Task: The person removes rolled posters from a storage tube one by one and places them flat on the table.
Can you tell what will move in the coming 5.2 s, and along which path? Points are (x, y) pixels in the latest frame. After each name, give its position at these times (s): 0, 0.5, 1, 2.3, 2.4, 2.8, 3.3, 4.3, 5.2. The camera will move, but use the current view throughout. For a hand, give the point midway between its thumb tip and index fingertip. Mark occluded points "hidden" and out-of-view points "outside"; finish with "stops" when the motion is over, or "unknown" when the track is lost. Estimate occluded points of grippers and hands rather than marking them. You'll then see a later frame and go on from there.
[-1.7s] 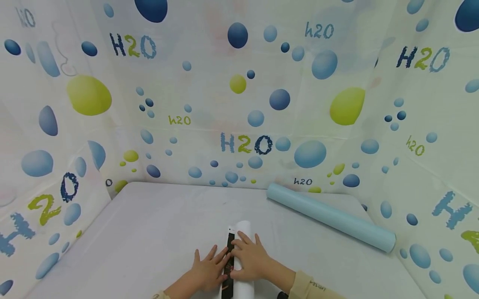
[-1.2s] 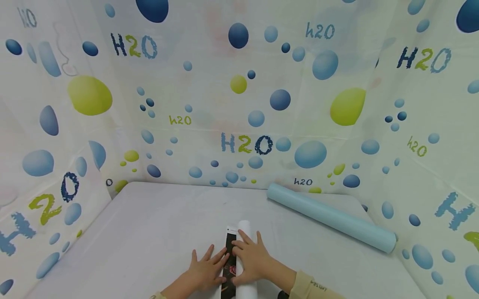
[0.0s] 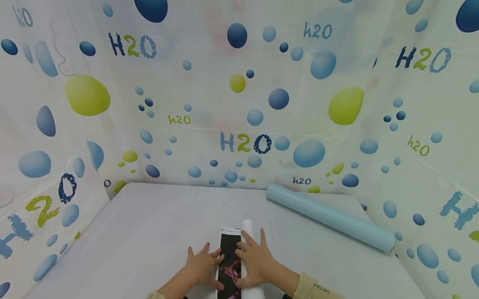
left hand: (218, 272) (214, 274) (207, 273) (192, 267) (190, 266) (190, 266) (190, 267) (190, 266) (200, 258)
right hand: (230, 268) (236, 268) (239, 267) (277, 258) (279, 258) (281, 260) (284, 264) stops

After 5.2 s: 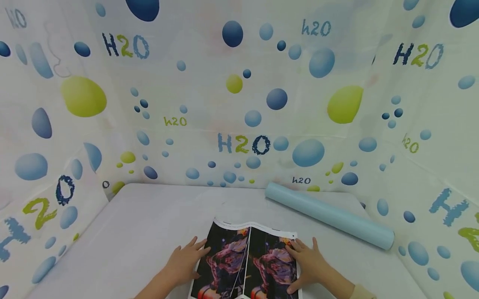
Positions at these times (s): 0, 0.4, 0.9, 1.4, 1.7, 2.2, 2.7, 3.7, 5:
glossy photo poster with white border: (247, 262) (246, 255) (247, 247) (249, 249) (247, 253) (247, 255) (249, 258) (249, 259) hidden
left hand: (200, 263) (215, 247) (234, 273) (227, 281) (222, 283) (218, 285) (217, 284) (219, 291) unknown
right hand: (282, 266) (277, 280) (265, 288) (262, 298) (264, 294) (264, 265) (267, 237) (267, 235) unknown

